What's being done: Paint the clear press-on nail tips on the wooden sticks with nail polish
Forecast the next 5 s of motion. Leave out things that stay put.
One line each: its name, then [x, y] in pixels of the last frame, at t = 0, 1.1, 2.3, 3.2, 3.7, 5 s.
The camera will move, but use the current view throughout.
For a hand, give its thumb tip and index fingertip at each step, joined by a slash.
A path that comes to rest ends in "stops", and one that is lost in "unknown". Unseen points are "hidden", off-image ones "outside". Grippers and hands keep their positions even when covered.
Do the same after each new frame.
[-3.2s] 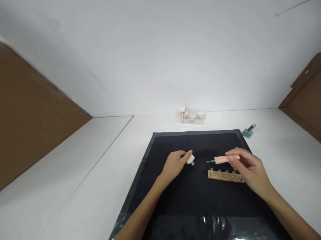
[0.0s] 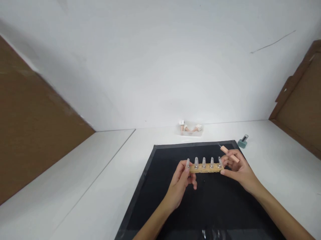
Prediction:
peach-handled nail polish brush: [228, 153] [219, 174] [220, 179] [222, 173] [219, 176] [222, 173]
wooden holder with clear nail tips: [205, 167] [218, 194] [220, 198] stops
left hand: [189, 165]/[191, 167] [206, 187]/[206, 194] [204, 182]/[203, 191] [205, 183]/[203, 193] [207, 184]/[205, 194] [207, 193]/[207, 198]
right hand: [220, 171]/[227, 158] [219, 175]/[215, 178] [223, 182]/[217, 181] [224, 176]/[219, 173] [217, 175]/[218, 184] [217, 173]/[218, 180]

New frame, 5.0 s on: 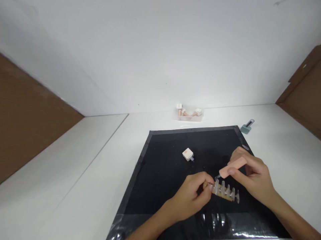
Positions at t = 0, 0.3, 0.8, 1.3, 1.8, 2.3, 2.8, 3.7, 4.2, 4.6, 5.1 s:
peach-handled nail polish brush: [232, 167] [229, 174] [230, 172] [230, 174] [228, 166] [224, 170] [223, 172] stops
wooden holder with clear nail tips: [224, 192] [223, 192] [224, 191] [224, 191] [223, 190] [222, 188] [222, 188] stops
left hand: [211, 186]/[210, 192] [211, 187]/[211, 193] [211, 184]/[211, 191] [211, 184]/[211, 191] [209, 182]/[209, 189] [208, 176]/[204, 185] [207, 176]/[203, 184] stops
right hand: [226, 168]/[227, 176] [223, 175]/[226, 184] [224, 173]/[225, 180] [223, 177]/[227, 184] [226, 166]/[224, 176] [222, 171]/[219, 170] [225, 173]/[216, 173] [227, 173]/[219, 177] [224, 173]/[217, 170] [224, 172]/[218, 172] [225, 173]/[219, 170]

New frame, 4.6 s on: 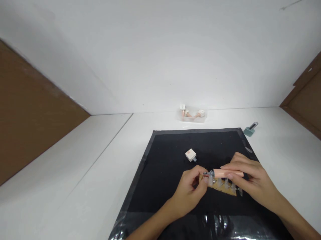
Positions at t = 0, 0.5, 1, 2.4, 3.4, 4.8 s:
peach-handled nail polish brush: [226, 173] [227, 173] [233, 171] [242, 181] [239, 163] [236, 167]
wooden holder with clear nail tips: [224, 186] [223, 186] [222, 184] [217, 183] [223, 185] [231, 202]
left hand: [208, 176]/[205, 185] [208, 175]/[205, 185] [207, 176]/[206, 185] [210, 187]/[216, 191] [215, 171]/[209, 176] [219, 178]/[212, 184]
right hand: [226, 172]/[220, 172] [227, 173]/[221, 170] [233, 171]/[228, 166] [244, 188]/[238, 181] [238, 156]/[238, 162] [230, 165]/[231, 173]

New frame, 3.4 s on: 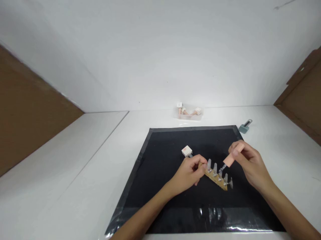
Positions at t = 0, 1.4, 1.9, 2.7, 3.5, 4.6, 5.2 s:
peach-handled nail polish brush: [233, 156] [229, 159] [227, 164] [227, 165] [233, 166] [233, 165] [230, 168]
wooden holder with clear nail tips: [218, 177] [224, 193] [225, 193] [225, 193] [221, 184] [211, 171] [209, 166]
left hand: [210, 165]/[204, 170] [213, 170]/[207, 177] [213, 170]/[207, 177] [211, 169]/[206, 176] [207, 178]/[206, 184] [206, 175]/[208, 178] [206, 173]/[207, 178]
right hand: [231, 149]/[232, 156] [224, 157]/[224, 165] [221, 164]/[222, 168] [220, 167]/[220, 165] [234, 164]/[230, 168] [228, 167]/[227, 169] [224, 172]/[225, 171]

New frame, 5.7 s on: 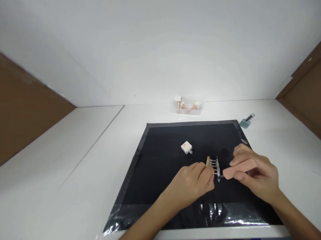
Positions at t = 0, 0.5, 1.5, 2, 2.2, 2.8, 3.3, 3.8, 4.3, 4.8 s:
peach-handled nail polish brush: [238, 169] [241, 158] [238, 170] [238, 169] [240, 168] [244, 163] [242, 170] [243, 169] [242, 167] [246, 164]
wooden holder with clear nail tips: [211, 165] [210, 161] [212, 166] [212, 168] [213, 168] [211, 166] [213, 165] [214, 166] [213, 167] [216, 172]
left hand: [209, 173]/[210, 175] [208, 167]/[209, 168] [204, 165]/[208, 170] [205, 167]/[209, 172] [205, 167]/[209, 172] [207, 169]/[209, 173] [211, 173]/[211, 177] [212, 176]/[212, 178] [210, 176]/[212, 178] [209, 175]/[211, 180]
right hand: [232, 173]/[230, 172] [241, 162]/[235, 163] [234, 169]/[232, 172] [235, 169]/[233, 172] [234, 168]/[231, 168] [242, 165]/[239, 166] [233, 173]/[233, 179] [237, 171]/[234, 179] [235, 170]/[235, 178] [245, 169]/[239, 172]

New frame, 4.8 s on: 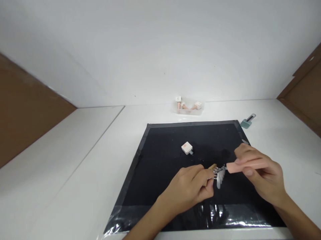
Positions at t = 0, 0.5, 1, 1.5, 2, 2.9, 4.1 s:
peach-handled nail polish brush: [244, 165] [246, 169] [242, 176] [240, 169] [240, 161] [245, 165] [238, 173]
wooden holder with clear nail tips: [215, 173] [216, 175] [227, 193] [230, 199] [228, 200] [228, 207] [226, 208]
left hand: [207, 176]/[210, 181] [208, 177]/[212, 182] [209, 182]/[210, 192] [215, 180]/[208, 187] [212, 170]/[207, 177] [216, 170]/[209, 177] [217, 174]/[209, 178]
right hand: [243, 170]/[238, 174] [248, 173]/[237, 175] [242, 185]/[233, 177] [239, 173]/[231, 172] [238, 163]/[234, 163] [241, 166]/[236, 162] [233, 176]/[228, 176]

